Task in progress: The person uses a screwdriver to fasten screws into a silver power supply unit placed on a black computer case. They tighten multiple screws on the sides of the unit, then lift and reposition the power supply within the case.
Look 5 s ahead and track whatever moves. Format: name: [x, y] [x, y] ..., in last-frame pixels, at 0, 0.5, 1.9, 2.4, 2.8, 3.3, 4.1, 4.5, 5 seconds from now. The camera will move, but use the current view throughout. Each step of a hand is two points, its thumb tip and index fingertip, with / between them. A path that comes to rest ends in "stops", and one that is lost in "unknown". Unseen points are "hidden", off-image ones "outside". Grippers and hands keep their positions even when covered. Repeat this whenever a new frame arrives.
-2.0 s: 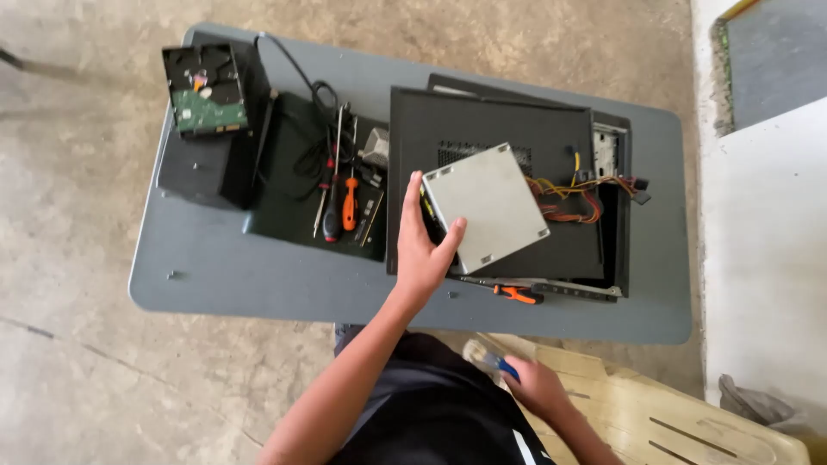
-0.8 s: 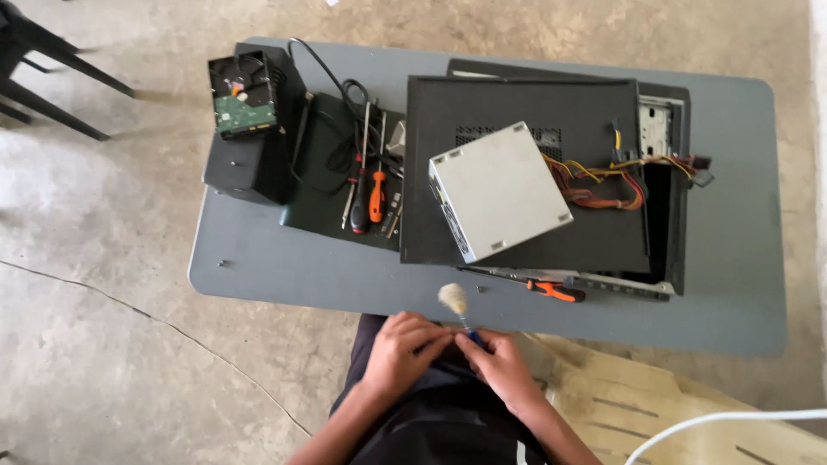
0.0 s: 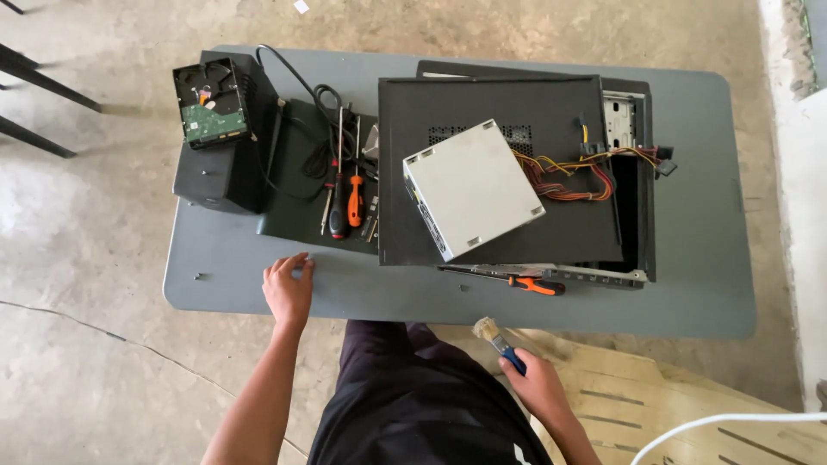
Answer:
silver power supply unit: [473, 190] [473, 190] [473, 191] [472, 194] [472, 194] [472, 192] [471, 192] [488, 194] [512, 158]
blue-handled brush: [504, 347] [508, 327] [523, 300] stops
long orange and black screwdriver: [513, 280] [513, 280] [513, 280] [513, 280] [513, 280] [513, 280] [524, 289] [513, 285] [537, 311]
left hand: [307, 261]/[306, 254] [307, 263]/[300, 250] [477, 255]/[452, 193] [478, 255]/[452, 195] [477, 257]/[451, 197] [480, 258]/[449, 192] [469, 201]/[414, 169] [480, 192]/[431, 170] [494, 207]/[489, 161]
right hand: [501, 361]/[518, 377] [509, 339]/[517, 330] [514, 304]/[528, 283] [515, 312]/[524, 298] [504, 312]/[499, 307] [524, 307]/[526, 313] [534, 300]/[539, 284] [520, 293]/[530, 280] [552, 327]/[559, 313]

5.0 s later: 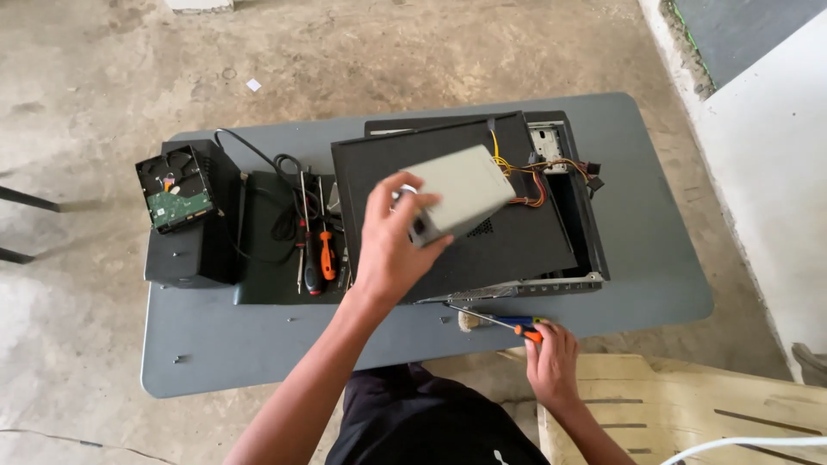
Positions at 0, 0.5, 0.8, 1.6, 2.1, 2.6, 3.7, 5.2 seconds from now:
silver power supply unit: [455, 194] [454, 218] [442, 223] [429, 200] [447, 230] [444, 240] [441, 231] [444, 231]
long orange and black screwdriver: [514, 328] [529, 371] [542, 380] [495, 286] [515, 333] [521, 328] [622, 236] [575, 221]
black computer case side panel: [451, 207] [451, 207] [451, 207] [453, 192] [472, 228] stops
left hand: [447, 239]/[432, 200] [455, 267]/[454, 274] [421, 267]/[443, 273] [397, 234]/[413, 196] [414, 276]/[446, 261] [431, 323]/[425, 247] [490, 268]/[513, 227] [502, 278]/[511, 254]
right hand: [531, 341]/[535, 326] [523, 392]/[541, 378] [542, 398]/[551, 390] [496, 269]/[495, 269] [512, 313]/[510, 312] [511, 317]/[510, 311] [671, 222]/[686, 201] [644, 212]/[614, 170]

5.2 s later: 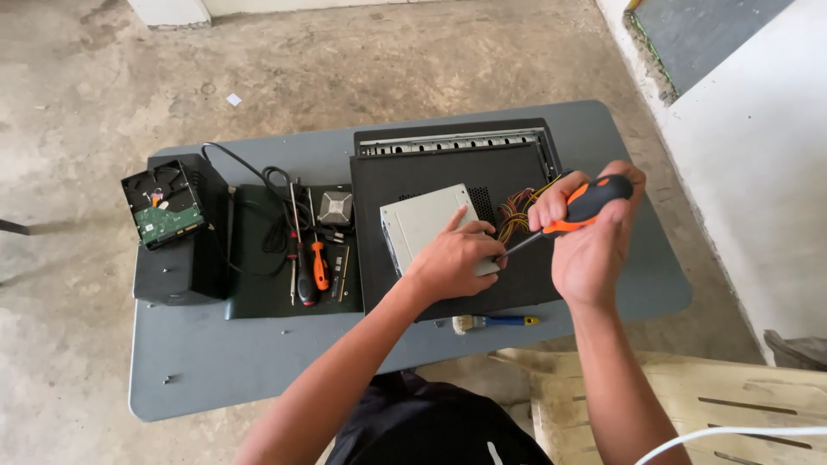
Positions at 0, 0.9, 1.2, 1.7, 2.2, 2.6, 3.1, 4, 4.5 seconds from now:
long orange and black screwdriver: [566, 218] [588, 227] [607, 221] [574, 190] [445, 159] [430, 155] [413, 137] [411, 142] [374, 132]
left hand: [495, 279]/[503, 256] [496, 275]/[497, 266] [511, 268]/[499, 220] [431, 210]/[397, 177] [418, 217]/[392, 207] [417, 215]/[396, 204] [413, 219]/[394, 210] [416, 215]/[393, 203] [412, 217]/[399, 214]
right hand: [629, 207]/[599, 169] [693, 205]/[639, 190] [729, 209]/[662, 186] [635, 140]/[619, 162] [476, 95]/[456, 127] [448, 87]/[443, 123] [413, 92]/[407, 107] [402, 93]/[425, 95] [346, 111]/[370, 91]

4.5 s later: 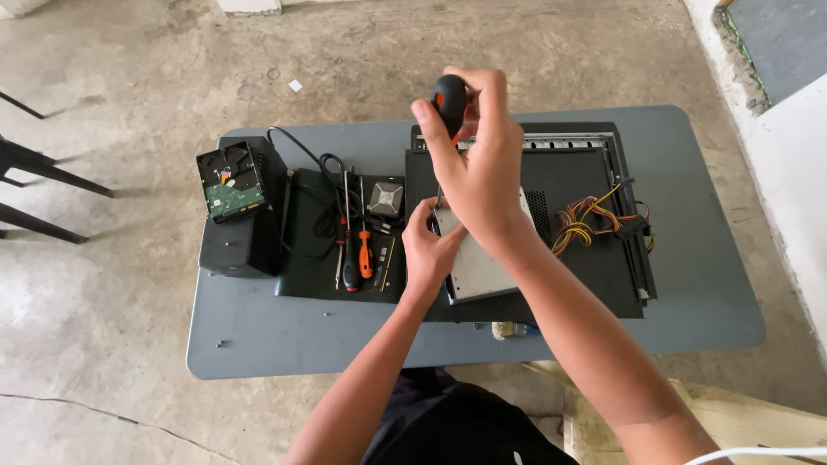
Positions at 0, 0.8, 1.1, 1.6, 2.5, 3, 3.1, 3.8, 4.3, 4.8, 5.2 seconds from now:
long orange and black screwdriver: [446, 129] [460, 150] [460, 149] [457, 142] [459, 144] [462, 151] [460, 149] [460, 140] [472, 143] [505, 142] [561, 159]
left hand: [467, 216]/[453, 212] [449, 202]/[440, 161] [449, 174]/[456, 162] [462, 180]/[459, 157] [469, 176]/[470, 172] [469, 176]/[470, 178] [468, 181]/[473, 183] [469, 169]/[455, 170] [471, 176]/[458, 163] [439, 215]/[446, 203] [434, 205]/[436, 211]
right hand: [420, 106]/[446, 87] [505, 77]/[449, 84] [457, 88]/[467, 98] [446, 101]/[474, 106] [505, 93]/[496, 142] [520, 100]/[473, 151] [513, 76]/[460, 108] [451, 123]/[485, 114] [461, 116]/[478, 92] [554, 119]/[539, 136] [611, 156]/[596, 158]

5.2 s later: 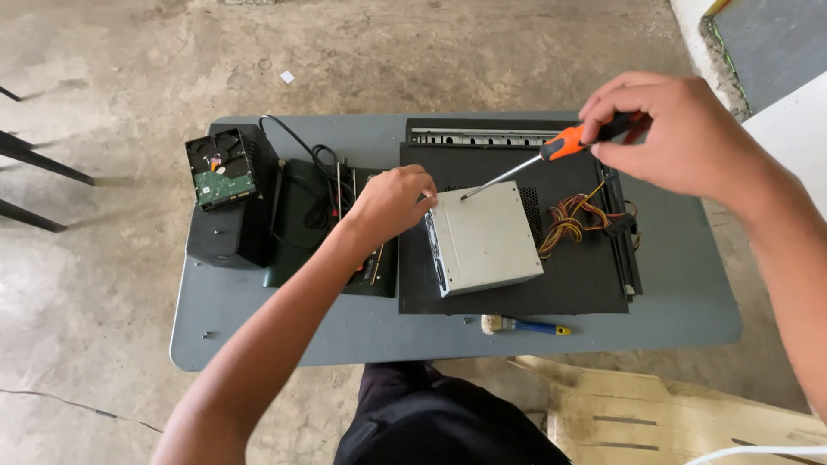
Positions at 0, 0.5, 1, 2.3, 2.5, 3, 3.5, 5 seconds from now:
long orange and black screwdriver: [556, 150] [624, 199] [713, 239] [651, 231] [634, 224] [650, 236] [670, 231] [659, 229]
tiny silver screw: [430, 198] [428, 183] [427, 169] stops
left hand: [428, 197]/[430, 203] [421, 168]/[421, 169] [506, 233]/[516, 206] [538, 277]/[544, 259] [538, 277]/[544, 258] [537, 277]/[544, 260] [537, 277]/[543, 260] [481, 240]/[414, 213]
right hand: [604, 148]/[589, 149] [677, 213]/[695, 196] [779, 229]/[816, 208] [664, 222]/[708, 196] [634, 228]/[661, 194] [762, 236]/[692, 211] [817, 221]/[737, 199] [784, 201]/[746, 196]

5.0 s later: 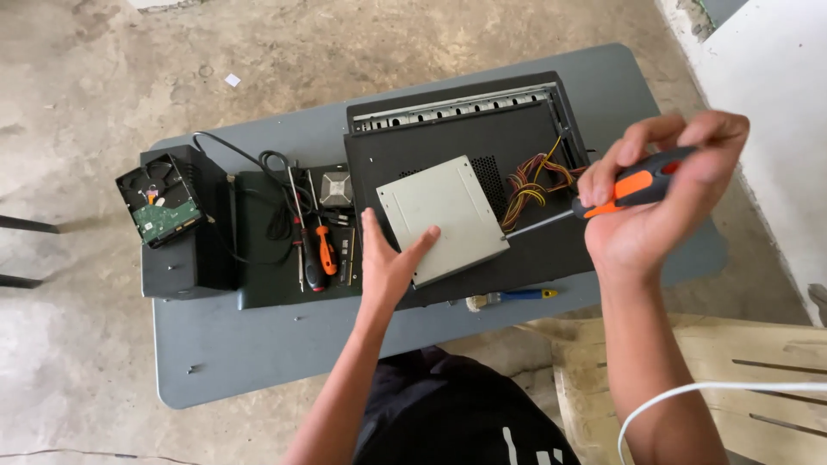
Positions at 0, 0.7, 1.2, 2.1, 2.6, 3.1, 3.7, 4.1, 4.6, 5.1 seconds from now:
silver power supply unit: [442, 221] [443, 221] [446, 218] [451, 225] [454, 225] [446, 231] [453, 234] [454, 231] stops
long orange and black screwdriver: [597, 200] [590, 191] [582, 194] [598, 192] [613, 194] [593, 194] [644, 263] [654, 270] [648, 282] [660, 272]
left hand: [434, 230]/[366, 210] [444, 237]/[397, 187] [458, 277]/[476, 171] [465, 276]/[475, 198] [468, 274]/[470, 206] [475, 278]/[465, 214] [481, 279]/[478, 230] [485, 281]/[479, 234] stops
right hand: [718, 153]/[684, 147] [723, 135]/[621, 137] [688, 142]/[594, 156] [715, 138]/[628, 140] [763, 145]/[665, 140] [609, 160]/[617, 175] [684, 252]/[683, 294] [706, 263]/[689, 276] [681, 282]/[692, 337] [716, 246]/[718, 323]

